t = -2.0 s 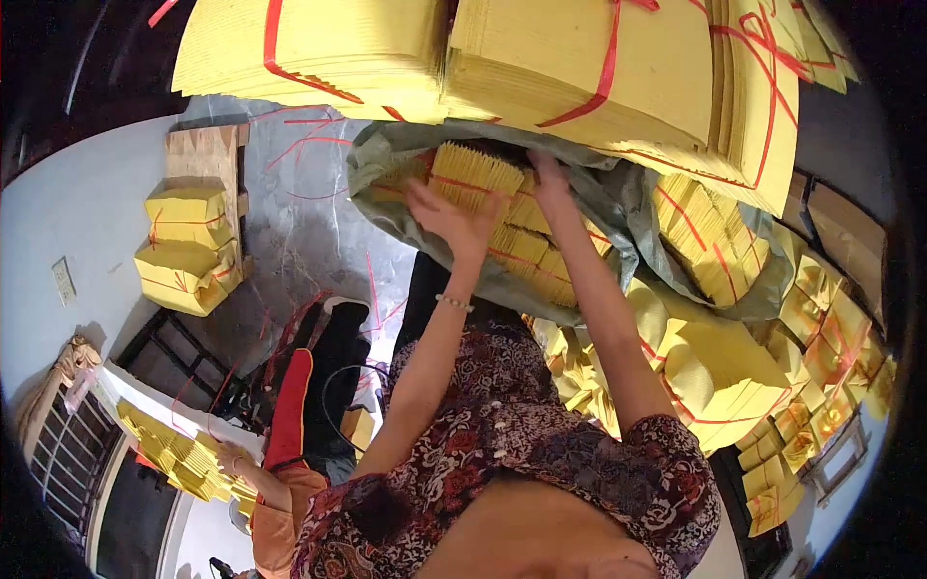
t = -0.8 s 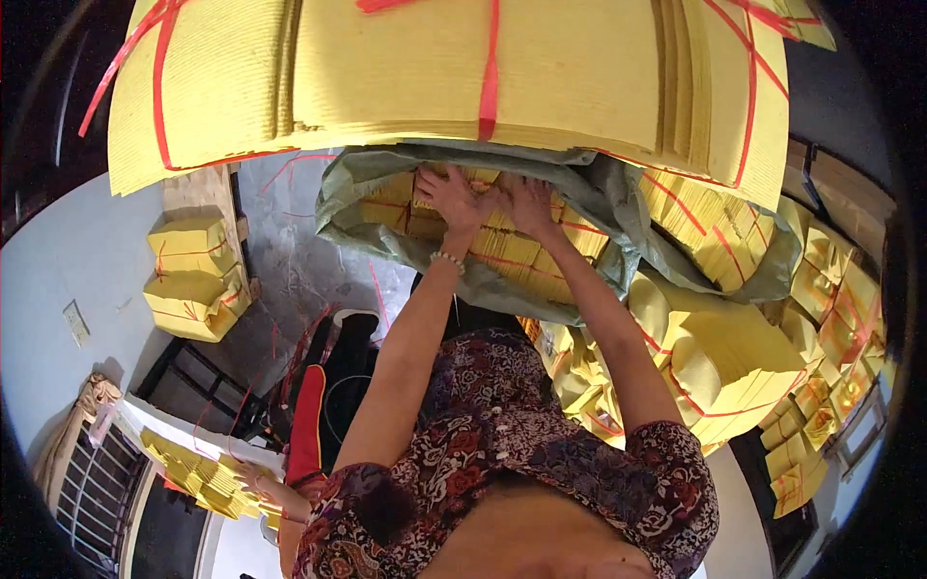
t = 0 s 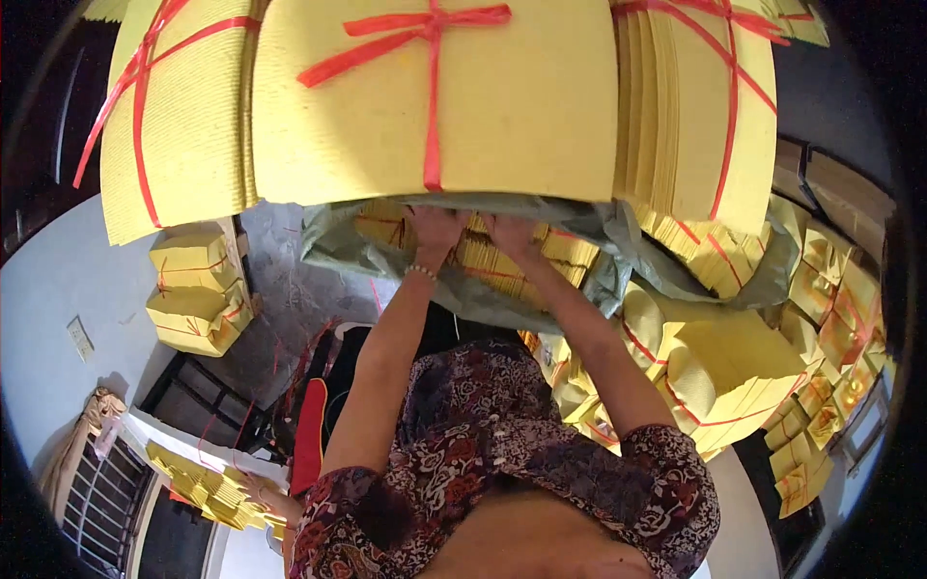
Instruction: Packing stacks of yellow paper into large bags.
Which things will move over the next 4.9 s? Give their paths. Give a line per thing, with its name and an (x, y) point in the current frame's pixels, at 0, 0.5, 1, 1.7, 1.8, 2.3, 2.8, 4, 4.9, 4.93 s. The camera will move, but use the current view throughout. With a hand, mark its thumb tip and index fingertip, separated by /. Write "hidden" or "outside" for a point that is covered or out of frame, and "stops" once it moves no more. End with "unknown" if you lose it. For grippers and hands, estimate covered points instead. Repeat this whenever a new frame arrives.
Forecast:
yellow paper bundle tied with red ribbon: (435, 94) (435, 94) (435, 94) (442, 13) (437, 23) (407, 92) (446, 369) (407, 291) (399, 270) (399, 270)
left hand: (471, 206)/(435, 173) (456, 289)/(430, 238) (446, 281)/(439, 255) (372, 130)/(419, 99) (367, 119)/(422, 85) (388, 149)/(402, 126) (440, 379)/(443, 317) (377, 320)/(372, 309) (378, 323)/(373, 317) (377, 323)/(372, 317)
right hand: (479, 207)/(492, 185) (505, 222)/(519, 203) (569, 234)/(576, 215) (469, 177)/(495, 70) (469, 188)/(485, 94) (471, 254)/(538, 180) (484, 424)/(540, 285) (415, 262)/(420, 261) (385, 231)/(437, 209) (386, 230)/(439, 211)

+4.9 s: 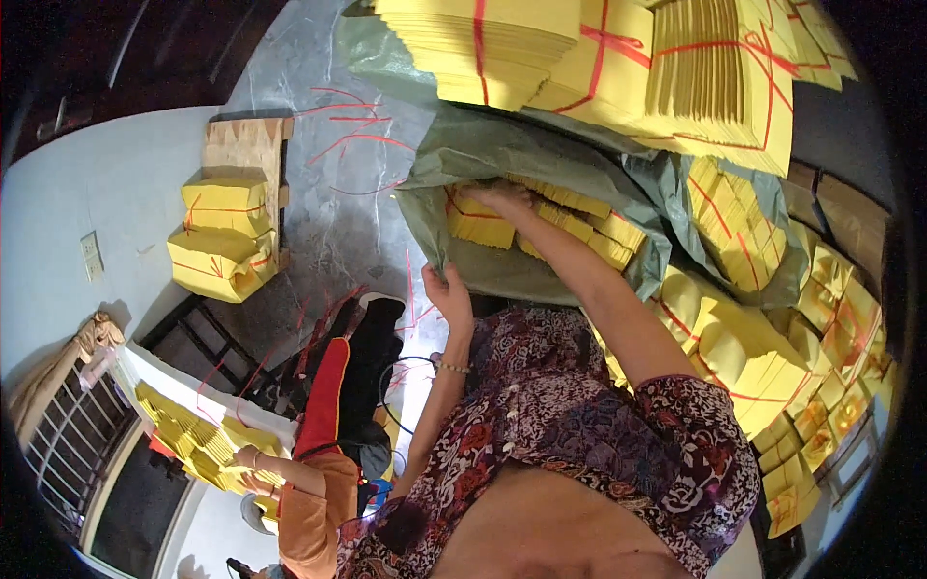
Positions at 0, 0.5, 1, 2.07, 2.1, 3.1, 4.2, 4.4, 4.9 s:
yellow paper bundle tied with red ribbon: (481, 217) (492, 217) (472, 204) (459, 211) stops
left hand: (448, 266)/(443, 259) (449, 251)/(438, 245) (445, 244)/(445, 236) (526, 234)/(531, 206) (521, 229)/(526, 204) (544, 212)/(543, 196) (536, 220)/(524, 202) (578, 201)/(574, 196) (706, 65)/(635, 20)
right hand: (462, 187)/(507, 184) (476, 205)/(521, 186) (462, 188)/(499, 184) (511, 227)/(518, 207) (514, 226)/(521, 208) (589, 194)/(590, 190) (581, 192)/(584, 189) (626, 213)/(623, 210) (769, 111)/(739, 83)

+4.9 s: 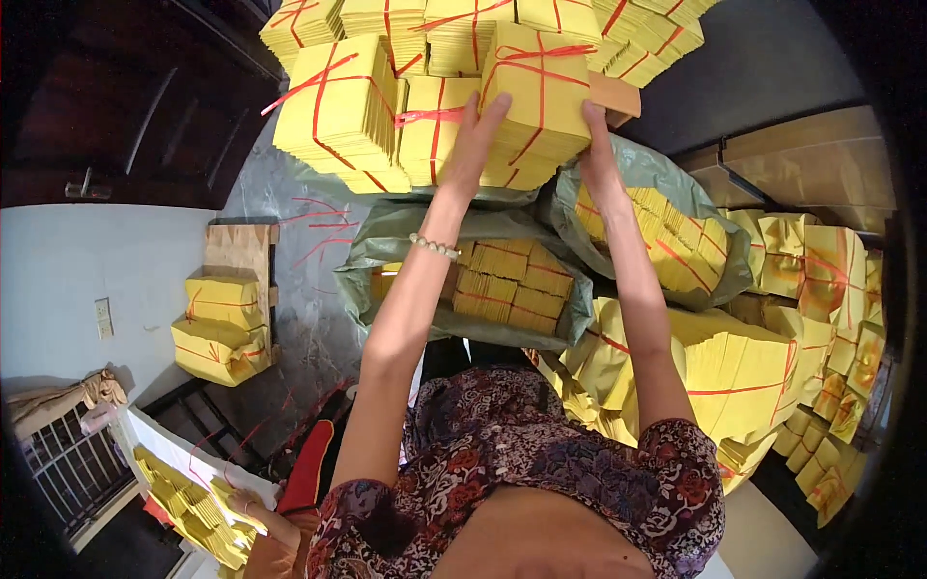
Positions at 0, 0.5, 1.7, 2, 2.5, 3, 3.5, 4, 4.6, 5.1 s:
yellow paper bundle tied with red ribbon: (536, 98) (536, 136) (446, 296) (445, 296) (450, 296) (458, 295) (464, 291) (456, 289) (448, 291) (443, 297)
left hand: (502, 101)/(471, 93) (508, 168)/(470, 121) (418, 304)/(439, 291) (416, 296)/(429, 289) (425, 297)/(435, 290) (432, 293)/(438, 286) (422, 289)/(429, 278) (412, 296)/(422, 282) (412, 292)/(425, 284) (402, 295)/(416, 291)
right hand: (589, 105)/(573, 99) (594, 177)/(588, 137) (461, 278)/(465, 269) (437, 287)/(426, 260) (436, 296)/(433, 276) (435, 297)/(441, 280) (422, 289)/(433, 276) (486, 277)/(501, 276) (466, 291)/(479, 287) (462, 297)/(478, 285)

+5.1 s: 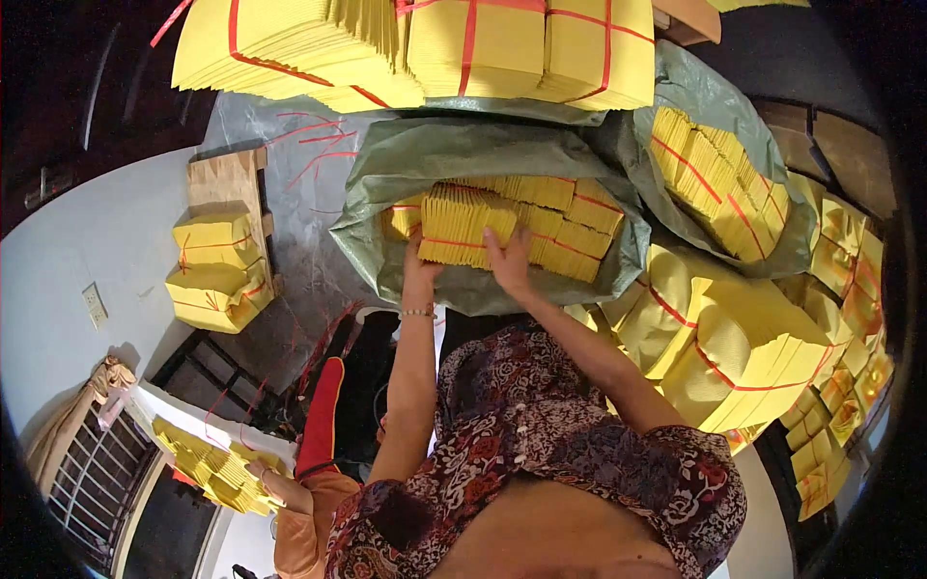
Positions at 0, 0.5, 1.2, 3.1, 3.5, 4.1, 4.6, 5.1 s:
yellow paper bundle tied with red ribbon: (468, 229) (468, 234) (474, 229) (452, 222) stops
left hand: (415, 223)/(432, 215) (424, 226)/(435, 213) (433, 224)/(441, 211) (482, 236)/(439, 188) (481, 232)/(438, 188) (477, 229)/(430, 188) (482, 229)/(437, 186) (483, 229)/(438, 189)
right hand: (493, 230)/(512, 214) (425, 214)/(429, 198) (448, 203)/(450, 185) (494, 249)/(491, 226) (484, 241)/(479, 222) (474, 209)/(467, 195) (474, 200)/(454, 202) (467, 215)/(451, 210)

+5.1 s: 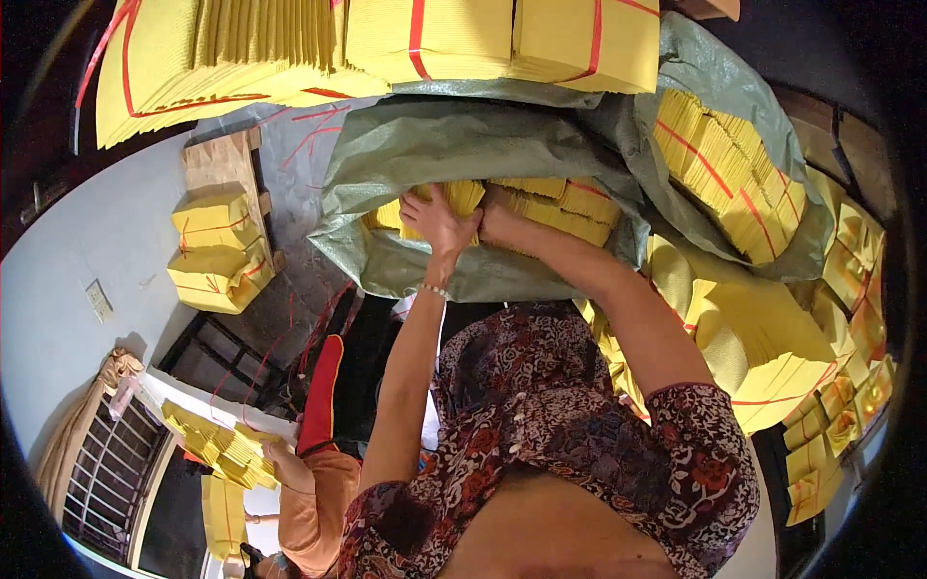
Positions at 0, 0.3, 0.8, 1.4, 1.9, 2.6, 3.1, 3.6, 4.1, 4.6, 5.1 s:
yellow paper bundle tied with red ribbon: (442, 210) (448, 207) (432, 223) (454, 211) (460, 210) (453, 209) (447, 212) (448, 212) (462, 216) stops
left hand: (475, 211)/(426, 171) (480, 210)/(433, 169) (467, 220)/(419, 191) (489, 209)/(445, 178) (497, 208)/(452, 175) (462, 213)/(436, 183) (429, 231)/(407, 193) (434, 200)/(418, 182) (437, 215)/(424, 188) (331, 186)/(332, 173) (322, 188)/(326, 179)
right hand: (463, 191)/(447, 186) (491, 194)/(475, 185) (462, 192)/(437, 200) (479, 225)/(472, 205) (505, 243)/(498, 208) (469, 235)/(465, 194) (475, 228)/(476, 199) (451, 191)/(453, 180) (597, 243)/(625, 222) (620, 217)/(634, 206) (628, 236)/(632, 234)

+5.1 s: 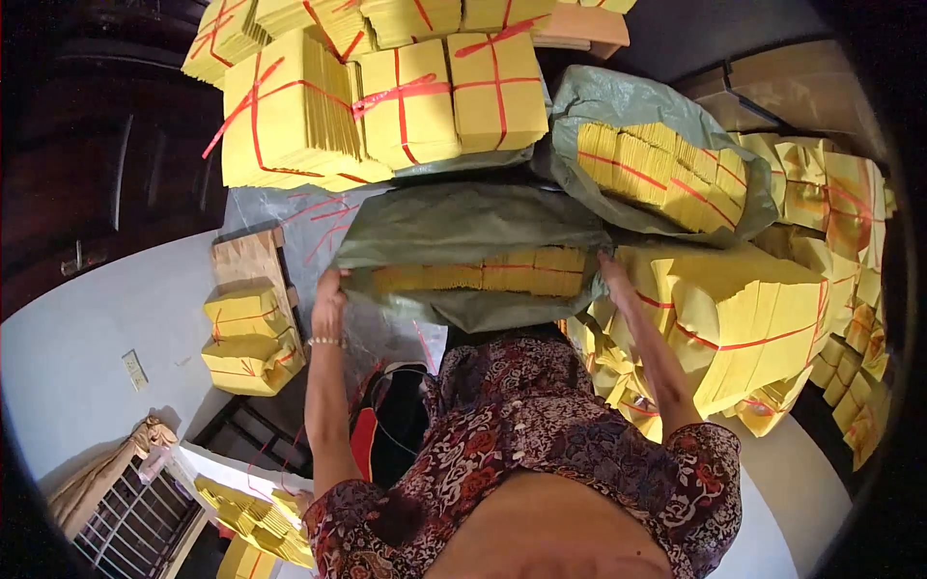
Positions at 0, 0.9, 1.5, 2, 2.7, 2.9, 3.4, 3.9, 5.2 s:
large green woven bag: (472, 258) (478, 249) (480, 237) (475, 231) (470, 235) (475, 240) (483, 246) stops
left hand: (345, 268)/(347, 261) (354, 252)/(337, 218) (401, 237)/(391, 217) (486, 298)/(489, 284) (446, 282)/(452, 284) (451, 287)/(450, 283) (441, 307)/(436, 296) (450, 308)/(434, 311) (428, 314)/(416, 315)
right hand: (607, 264)/(612, 263) (591, 251)/(593, 226) (627, 208)/(638, 195) (597, 273)/(606, 268) (602, 289)/(620, 284) (604, 266)/(635, 248) (637, 220)/(651, 213) (554, 172)/(554, 152) (517, 161)/(527, 157)

